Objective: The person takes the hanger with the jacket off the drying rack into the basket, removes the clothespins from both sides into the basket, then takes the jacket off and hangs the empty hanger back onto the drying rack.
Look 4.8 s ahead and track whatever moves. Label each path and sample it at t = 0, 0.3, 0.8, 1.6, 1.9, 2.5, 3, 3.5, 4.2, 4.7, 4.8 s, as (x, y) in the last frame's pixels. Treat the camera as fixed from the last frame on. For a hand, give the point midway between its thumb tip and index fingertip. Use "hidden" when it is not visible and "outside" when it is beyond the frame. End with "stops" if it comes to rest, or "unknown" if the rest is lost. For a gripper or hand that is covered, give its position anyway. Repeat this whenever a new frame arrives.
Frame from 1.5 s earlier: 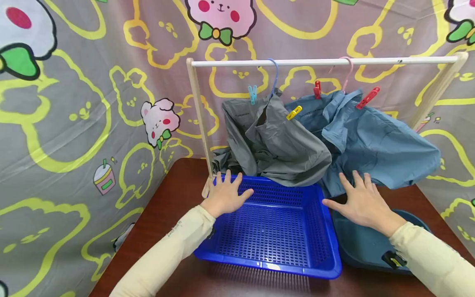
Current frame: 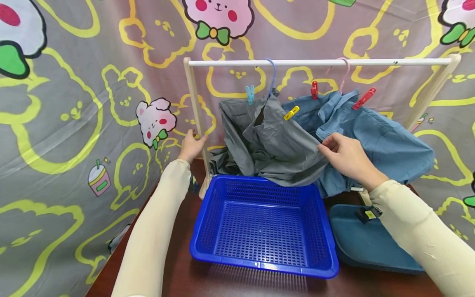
gray collared jacket: (273, 144) (273, 145) (273, 144) (274, 142) (274, 142) (277, 139) (281, 137) (288, 142) (286, 163) (279, 173) (278, 174)
blue wire hanger: (270, 90) (271, 89) (271, 89) (272, 90) (271, 90) (275, 84) (282, 82) (288, 89) (284, 128) (281, 146) (281, 147)
yellow clothespin: (292, 113) (292, 113) (292, 113) (296, 109) (295, 109) (301, 104) (311, 103) (321, 109) (320, 139) (317, 155) (316, 156)
light blue clothespin: (250, 94) (250, 94) (250, 95) (250, 98) (248, 99) (251, 94) (255, 91) (258, 102) (256, 140) (255, 159) (254, 160)
right hand: (321, 146) (317, 143) (313, 142) (317, 139) (319, 138) (322, 135) (332, 134) (344, 139) (346, 162) (343, 176) (343, 177)

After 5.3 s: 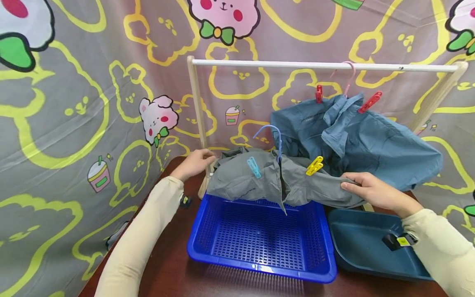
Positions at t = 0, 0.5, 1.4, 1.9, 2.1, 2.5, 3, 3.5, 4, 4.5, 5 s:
gray collared jacket: (277, 180) (277, 180) (279, 180) (279, 181) (279, 180) (280, 181) (280, 181) (280, 181) (279, 180) (282, 176) (284, 172)
blue wire hanger: (280, 155) (280, 155) (282, 155) (283, 155) (283, 155) (283, 155) (283, 156) (283, 156) (281, 153) (277, 147) (271, 142)
yellow clothespin: (315, 166) (315, 166) (316, 166) (315, 166) (315, 165) (315, 165) (315, 165) (315, 166) (324, 164) (339, 178) (343, 195)
light blue clothespin: (254, 167) (254, 168) (256, 168) (256, 168) (256, 167) (256, 168) (256, 168) (256, 169) (254, 167) (251, 161) (248, 157)
left hand: (215, 158) (238, 180) (241, 183) (241, 183) (241, 183) (241, 183) (240, 183) (240, 185) (239, 183) (237, 178) (235, 175)
right hand: (341, 187) (342, 187) (339, 186) (328, 178) (325, 169) (320, 162) (318, 163) (318, 161) (330, 157) (342, 172) (344, 188)

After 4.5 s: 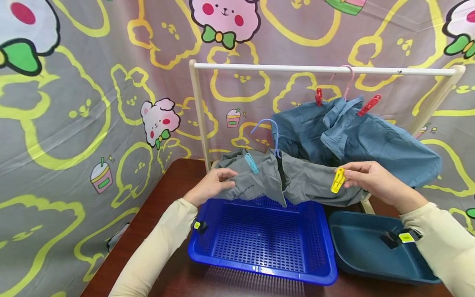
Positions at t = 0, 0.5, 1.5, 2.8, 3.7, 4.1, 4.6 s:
yellow clothespin: (338, 180) (343, 196) (349, 227) (346, 238) (340, 235) stops
right hand: (341, 174) (344, 190) (351, 221) (351, 233) (353, 234) (353, 227) (339, 212)

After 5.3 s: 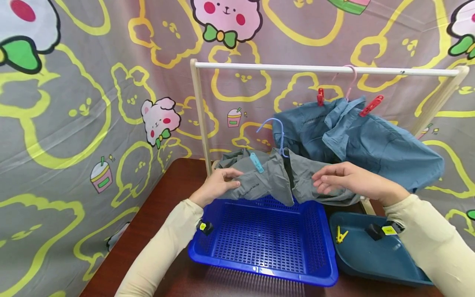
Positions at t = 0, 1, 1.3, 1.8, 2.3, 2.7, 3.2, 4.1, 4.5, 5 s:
gray collared jacket: (282, 177) (282, 184) (279, 184) (278, 187) (277, 187) (278, 187) (277, 187) (280, 183) (282, 181) (283, 178)
blue wire hanger: (282, 149) (288, 144) (291, 142) (293, 144) (295, 147) (295, 148) (294, 146) (284, 152) (283, 151) (281, 149)
light blue clothespin: (257, 163) (262, 166) (263, 166) (264, 168) (265, 170) (265, 171) (264, 171) (289, 174) (310, 184) (331, 201)
right hand: (317, 179) (274, 164) (266, 160) (260, 159) (258, 164) (258, 165) (257, 162) (285, 164) (308, 173) (327, 192)

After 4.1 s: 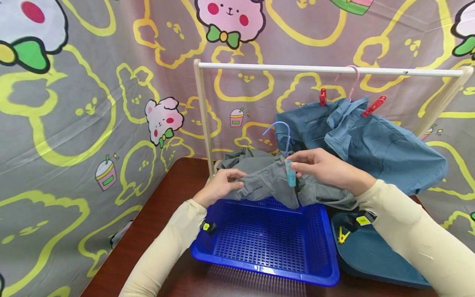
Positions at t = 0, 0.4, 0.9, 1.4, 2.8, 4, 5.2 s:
blue wire hanger: (286, 152) (286, 150) (283, 149) (282, 148) (281, 144) stops
light blue clothespin: (291, 173) (312, 184) (332, 200) (349, 221) (364, 240) (356, 242) (356, 242)
right hand: (287, 164) (310, 173) (329, 191) (346, 211) (365, 235) (364, 234) (337, 167)

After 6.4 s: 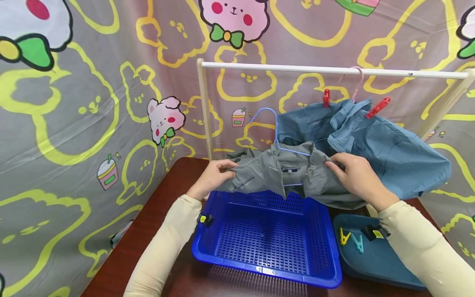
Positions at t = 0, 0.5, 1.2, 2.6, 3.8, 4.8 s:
blue wire hanger: (277, 143) (271, 145) (274, 150) (276, 155) (278, 163) (278, 161)
left hand: (237, 171) (252, 163) (254, 164) (250, 164) (251, 165) (247, 159)
right hand: (326, 165) (321, 167) (328, 162) (334, 173) (341, 176) (345, 174)

